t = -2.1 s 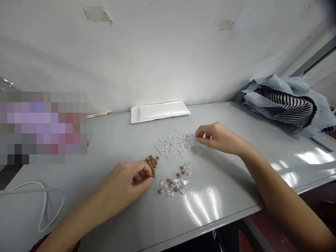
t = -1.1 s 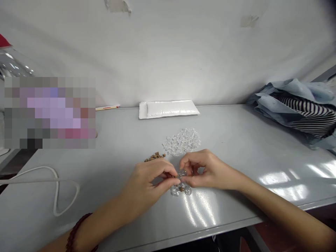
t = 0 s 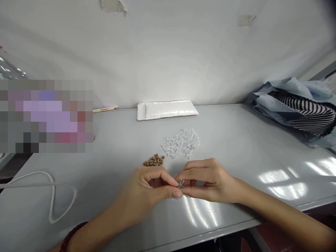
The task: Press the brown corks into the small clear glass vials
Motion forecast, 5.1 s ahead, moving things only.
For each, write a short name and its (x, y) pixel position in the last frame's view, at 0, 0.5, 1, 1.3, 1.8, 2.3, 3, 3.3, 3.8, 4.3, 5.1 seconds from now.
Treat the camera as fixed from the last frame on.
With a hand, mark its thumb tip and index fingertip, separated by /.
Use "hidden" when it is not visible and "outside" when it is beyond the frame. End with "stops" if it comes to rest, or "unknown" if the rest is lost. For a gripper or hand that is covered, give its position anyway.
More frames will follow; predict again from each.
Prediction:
small clear glass vial: (182, 184) (184, 169) hidden hidden hidden hidden hidden hidden hidden hidden hidden
brown cork: (178, 186) (180, 170) hidden hidden hidden hidden hidden hidden hidden hidden hidden
small clear glass vial: hidden hidden hidden hidden (177, 157) (177, 164) (171, 178) (175, 177) (175, 178) (175, 173) hidden
brown cork: hidden hidden hidden hidden (165, 171) (168, 171) (168, 179) (172, 176) (171, 175) (171, 174) (172, 176)
left hand: (183, 191)/(178, 192) (156, 168)/(158, 170) (154, 171)/(154, 178) (152, 175)/(152, 182) (164, 173)/(163, 179) (167, 171)/(166, 175) (172, 181)/(166, 182) (176, 183)/(173, 173) (175, 180)/(175, 175) (157, 158)/(162, 157) (162, 160)/(167, 160)
right hand: (181, 193)/(175, 186) (182, 172)/(183, 172) (184, 155)/(175, 154) (184, 155)/(178, 154) (179, 160)/(179, 161) (179, 169)/(175, 166) (181, 180)/(174, 187) (186, 178)/(184, 191) (186, 177)/(186, 191) (176, 176)/(176, 176) (174, 163)/(170, 164)

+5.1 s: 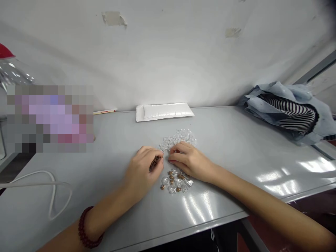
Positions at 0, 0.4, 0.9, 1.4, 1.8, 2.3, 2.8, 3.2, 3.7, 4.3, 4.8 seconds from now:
small clear glass vial: hidden (172, 153) (173, 161) (174, 168) (177, 185) (175, 169) hidden hidden hidden hidden hidden
brown cork: hidden (163, 160) (168, 165) (171, 170) (174, 188) (172, 170) hidden hidden hidden hidden hidden
left hand: (160, 158)/(164, 158) (161, 160)/(165, 162) (167, 165)/(167, 167) (172, 172)/(171, 176) (178, 193)/(173, 192) (164, 165)/(164, 155) (161, 160)/(166, 160) (161, 162)/(167, 165) (159, 159)/(168, 158) (156, 158)/(165, 158) (161, 160)/(166, 163)
right hand: (172, 160)/(167, 162) (177, 158)/(170, 159) (175, 165)/(170, 163) (179, 168)/(170, 170) (190, 183)/(173, 176) (177, 173)/(173, 171) (176, 164)/(171, 166) (178, 158)/(170, 158) (190, 151)/(179, 154) (186, 156)/(183, 157) (183, 159)/(178, 160)

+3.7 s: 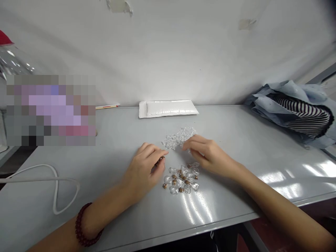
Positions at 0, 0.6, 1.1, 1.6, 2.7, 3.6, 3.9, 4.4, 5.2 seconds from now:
small clear glass vial: hidden (188, 154) (184, 155) (177, 166) (179, 165) hidden hidden hidden hidden
brown cork: hidden hidden (166, 158) (174, 166) (177, 163) hidden hidden hidden hidden
small clear glass vial: hidden hidden hidden hidden hidden (195, 143) (193, 143) (178, 159) (179, 175)
brown cork: hidden hidden hidden hidden hidden (164, 162) (168, 164) (174, 161) (176, 177)
left hand: (161, 157)/(171, 156) (159, 156)/(168, 157) (164, 158)/(169, 161) (171, 165)/(176, 169) (161, 161)/(164, 156) (162, 163)/(165, 165) (165, 164)/(171, 165) (171, 163)/(174, 163) (173, 178)/(177, 179)
right hand: (194, 150)/(182, 153) (190, 155)/(186, 155) (186, 158)/(181, 159) (177, 172)/(177, 164) (180, 166)/(181, 166) (197, 146)/(192, 144) (194, 146)/(192, 146) (181, 161)/(179, 159) (180, 177)/(179, 186)

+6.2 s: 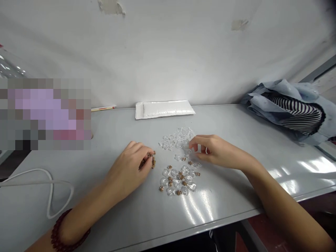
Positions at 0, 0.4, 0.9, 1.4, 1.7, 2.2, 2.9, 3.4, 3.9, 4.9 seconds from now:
small clear glass vial: hidden hidden (182, 163) (175, 163) (175, 167) (173, 167) (182, 159) hidden hidden hidden
brown cork: hidden hidden (156, 163) (170, 164) (171, 164) (170, 163) (178, 159) hidden hidden hidden
left hand: (150, 157)/(153, 159) (153, 161)/(151, 164) (153, 162)/(152, 166) (168, 167)/(169, 168) (166, 164)/(171, 165) (162, 167)/(173, 163) (156, 160)/(161, 155) (152, 160)/(160, 162) (152, 158)/(162, 157) (159, 159)/(162, 159)
right hand: (197, 155)/(191, 153) (193, 160)/(183, 155) (184, 167)/(181, 164) (177, 166)/(172, 164) (174, 169)/(168, 166) (175, 168)/(168, 167) (185, 162)/(178, 160) (189, 146)/(185, 145) (186, 151)/(185, 153) (193, 151)/(192, 154)

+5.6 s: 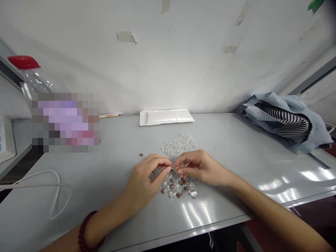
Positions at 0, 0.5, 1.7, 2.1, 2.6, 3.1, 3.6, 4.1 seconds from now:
small clear glass vial: hidden hidden hidden hidden hidden (187, 150) (178, 159) (178, 171)
brown cork: hidden hidden hidden (160, 160) (162, 161) (163, 162) (172, 168) (174, 172)
left hand: (166, 167)/(171, 169) (166, 169)/(177, 163) (155, 160)/(159, 163) (159, 161)/(162, 164) (159, 163)/(163, 164) (161, 163)/(164, 166) (170, 167)/(169, 168) (173, 174)/(172, 176)
right hand: (178, 171)/(173, 172) (176, 169)/(172, 168) (190, 154)/(188, 159) (191, 150)/(185, 148) (194, 151)/(185, 150) (193, 153)/(185, 152) (183, 160)/(179, 161) (178, 170)/(175, 173)

